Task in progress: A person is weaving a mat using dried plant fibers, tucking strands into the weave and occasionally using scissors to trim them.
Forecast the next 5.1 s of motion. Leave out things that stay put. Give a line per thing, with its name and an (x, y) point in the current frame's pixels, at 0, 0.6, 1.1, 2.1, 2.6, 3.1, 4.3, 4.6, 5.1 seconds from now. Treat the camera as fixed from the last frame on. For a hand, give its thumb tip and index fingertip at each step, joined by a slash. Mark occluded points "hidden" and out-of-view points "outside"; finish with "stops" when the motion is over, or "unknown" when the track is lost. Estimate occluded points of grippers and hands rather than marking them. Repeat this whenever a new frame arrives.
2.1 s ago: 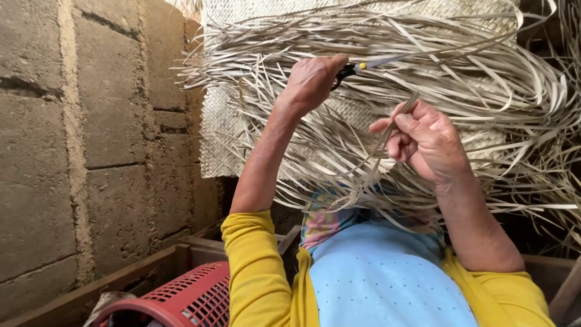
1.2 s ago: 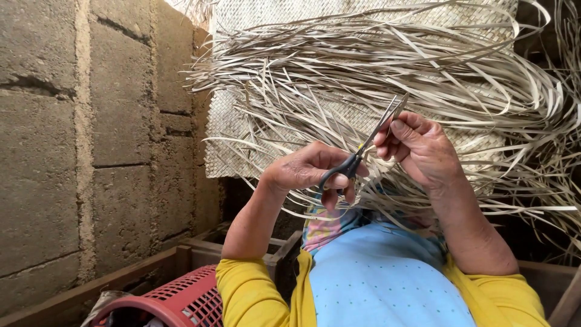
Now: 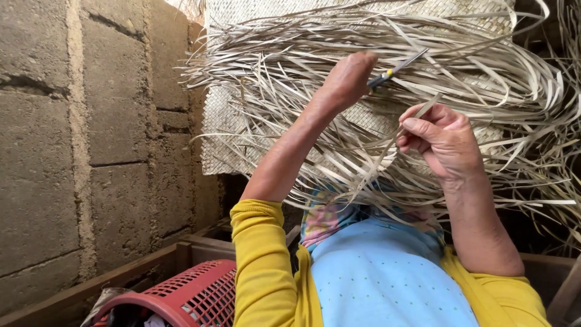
dried fiber strand: (399, 133) (399, 90) (402, 108) (407, 148) (389, 181) (354, 198) (363, 205) (347, 196) (376, 203)
left hand: (365, 79)/(367, 79) (273, 88)/(281, 86) (288, 80)/(290, 60) (361, 184)/(363, 175) (268, 142)/(271, 140) (346, 202)/(348, 206) (346, 202)/(342, 183) (280, 179)/(287, 191) (357, 218)/(354, 198)
right hand: (405, 122)/(405, 118) (499, 83)/(496, 91) unknown

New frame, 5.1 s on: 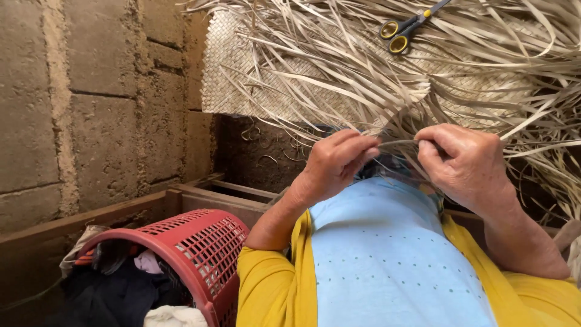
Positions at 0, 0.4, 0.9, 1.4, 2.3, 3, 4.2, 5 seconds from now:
dried fiber strand: (397, 143) (387, 147) (385, 142) (367, 137) (353, 137) (357, 136) (396, 142) (398, 100)
left hand: (376, 155)/(374, 134) (387, 148)/(379, 153) (309, 173)/(312, 185) (383, 139)/(379, 138) (359, 141)/(360, 137) (299, 72)/(311, 79) (379, 150)/(376, 158) (382, 118)/(381, 110)
right hand: (429, 137)/(418, 139) (398, 145)/(391, 145) (459, 102)/(447, 107) (402, 132)/(396, 139) (381, 156)/(380, 143) (426, 218)/(417, 213) (417, 127)/(414, 129) (393, 127)/(402, 123)

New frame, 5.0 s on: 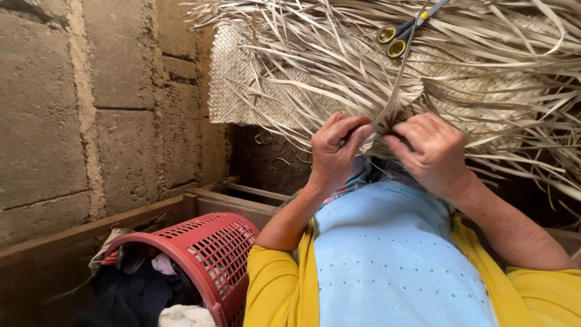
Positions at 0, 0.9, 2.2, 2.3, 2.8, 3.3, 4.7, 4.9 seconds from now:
dried fiber strand: (389, 107) (388, 73) hidden hidden hidden hidden hidden hidden
partly woven fiber piece with loose strands: (398, 104) (373, 124) (373, 125) (371, 128) (375, 138) (382, 118) (380, 129) (382, 128)
left hand: (371, 126)/(370, 117) (363, 120)/(357, 126) (368, 122)/(369, 115) (364, 119)/(369, 113) (374, 123)/(379, 123) (371, 117)/(372, 113) (375, 121)/(371, 124) (377, 120)/(377, 122)
right hand: (385, 134)/(394, 129) (363, 114)/(364, 115) (361, 104)/(378, 113) (364, 115)/(378, 121) (378, 139)/(376, 136) (384, 127)/(385, 130) (389, 129)/(366, 117) (375, 114)/(370, 103)

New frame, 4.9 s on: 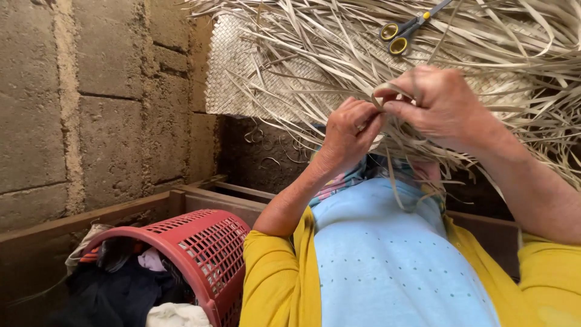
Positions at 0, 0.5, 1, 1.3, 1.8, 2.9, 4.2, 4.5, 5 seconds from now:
partly woven fiber piece with loose strands: (386, 123) (379, 124) (387, 126) (391, 120) (389, 117) (398, 104) (372, 121) (378, 122) (377, 134)
left hand: (384, 114)/(384, 116) (381, 107)/(380, 116) (383, 109)/(385, 115) (389, 112)/(390, 113) (387, 113)/(387, 112) (391, 107)/(383, 109) (375, 133)/(357, 138) (380, 131)/(361, 140) (374, 142)/(356, 144)
right hand: (385, 106)/(380, 95) (386, 130)/(389, 129) (399, 120)/(406, 115) (397, 125)/(404, 129) (400, 117)/(389, 112) (379, 171)/(377, 149) (417, 119)/(416, 109) (438, 112)/(441, 108) (447, 88)/(452, 79)

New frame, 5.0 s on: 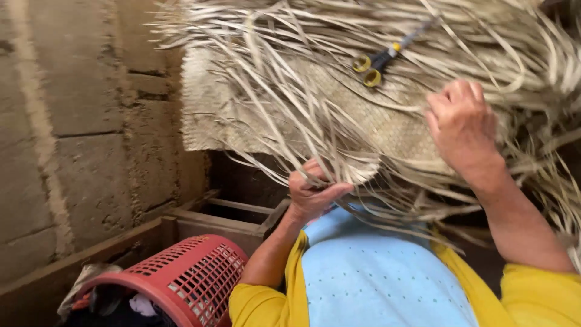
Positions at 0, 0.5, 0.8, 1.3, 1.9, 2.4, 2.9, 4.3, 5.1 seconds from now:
partly woven fiber piece with loose strands: (358, 170) (358, 149) (369, 149) (371, 144) (371, 144) (371, 144) (371, 144) (358, 159) (349, 159)
dried fiber strand: (418, 110) (424, 114) (418, 131) (337, 216) (339, 193) (355, 218) (365, 206) (371, 152) (386, 129)
left hand: (353, 186)/(335, 187) (349, 170)/(332, 176) (332, 190)/(315, 184) (340, 176)/(344, 181) (297, 139)/(295, 154) (296, 160)/(257, 129) (362, 204)/(363, 203) (332, 175)/(330, 171) (339, 160)/(335, 158)
right hand: (427, 114)/(432, 106) (434, 97)/(435, 96) (420, 132)/(418, 129) (358, 239)/(353, 232) (398, 263)/(391, 255) (397, 243)/(392, 237) (370, 205)/(372, 206) unknown

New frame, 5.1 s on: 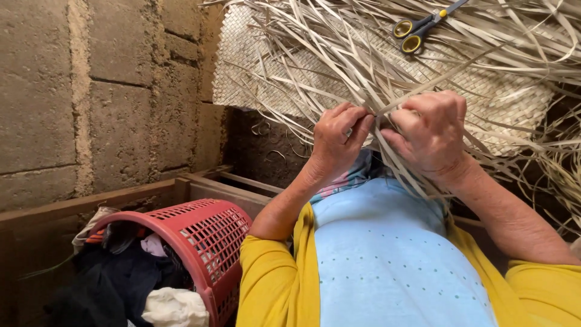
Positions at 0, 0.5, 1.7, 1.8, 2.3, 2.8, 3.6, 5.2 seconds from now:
partly woven fiber piece with loose strands: (379, 123) (383, 123) (380, 126) (382, 125) (382, 122) (383, 124) (381, 124) (400, 110)
left hand: (372, 117)/(368, 115) (373, 117)/(369, 121) (371, 115)/(369, 118) (373, 115)/(371, 117) (371, 113)/(369, 117) (377, 113)/(373, 108) (373, 113)/(377, 113) (384, 106)/(380, 111)
right hand: (380, 127)/(396, 119) (395, 131)/(389, 109) (398, 159)/(406, 79) (383, 132)/(383, 86) (374, 109)/(374, 110) (376, 109)/(378, 107) (382, 122)/(377, 113) unknown

